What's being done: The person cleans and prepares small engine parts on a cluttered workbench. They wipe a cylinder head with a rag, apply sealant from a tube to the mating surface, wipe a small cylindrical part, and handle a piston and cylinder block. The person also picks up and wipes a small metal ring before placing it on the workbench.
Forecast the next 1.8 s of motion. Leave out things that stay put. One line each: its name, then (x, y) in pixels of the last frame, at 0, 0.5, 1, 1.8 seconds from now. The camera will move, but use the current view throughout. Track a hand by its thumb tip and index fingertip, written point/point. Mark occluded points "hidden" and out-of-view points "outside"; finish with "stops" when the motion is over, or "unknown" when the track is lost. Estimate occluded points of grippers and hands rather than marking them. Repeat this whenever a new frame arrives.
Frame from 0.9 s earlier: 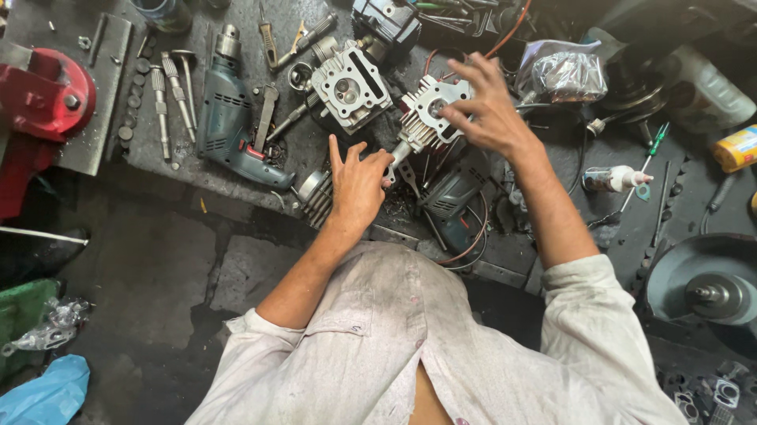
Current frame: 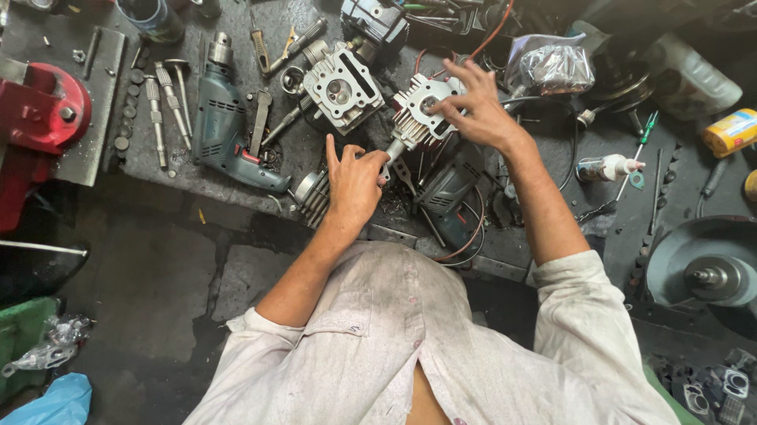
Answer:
left hand: (378, 178)/(386, 156) (380, 177)/(386, 154) (307, 159)/(303, 145) (271, 172)/(269, 160)
right hand: (439, 109)/(434, 113) (440, 108)/(439, 107) (448, 98)/(451, 91) (347, 115)/(351, 102)

